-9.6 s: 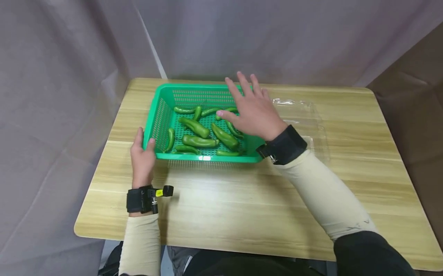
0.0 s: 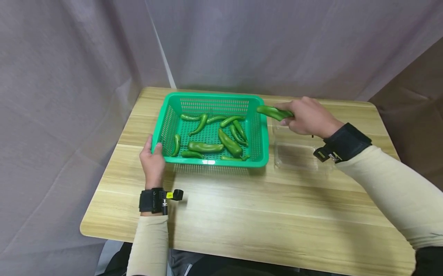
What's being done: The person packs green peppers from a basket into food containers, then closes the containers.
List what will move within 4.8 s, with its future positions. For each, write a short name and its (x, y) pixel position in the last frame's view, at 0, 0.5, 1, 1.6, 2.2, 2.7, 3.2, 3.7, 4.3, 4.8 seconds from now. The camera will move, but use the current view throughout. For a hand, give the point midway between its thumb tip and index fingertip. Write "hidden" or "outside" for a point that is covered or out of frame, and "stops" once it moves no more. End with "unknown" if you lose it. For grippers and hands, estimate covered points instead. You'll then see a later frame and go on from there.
large tapered green pepper: (276, 113) (289, 116) (297, 119) (302, 123) (302, 125) (302, 127) (301, 130) (301, 132) (301, 134) (300, 136)
right hand: (283, 115) (298, 118) (306, 120) (310, 123) (310, 125) (310, 127) (310, 130) (309, 133) (310, 135) (308, 137)

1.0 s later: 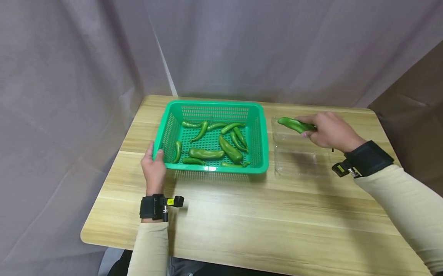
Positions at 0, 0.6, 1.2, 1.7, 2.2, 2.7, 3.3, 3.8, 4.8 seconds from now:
large tapered green pepper: (296, 125) (301, 129) (301, 131) (301, 132) (300, 135) (300, 138) (300, 140) (300, 142) (298, 146)
right hand: (304, 126) (309, 128) (309, 131) (309, 133) (309, 136) (309, 138) (309, 141) (308, 143) (305, 147)

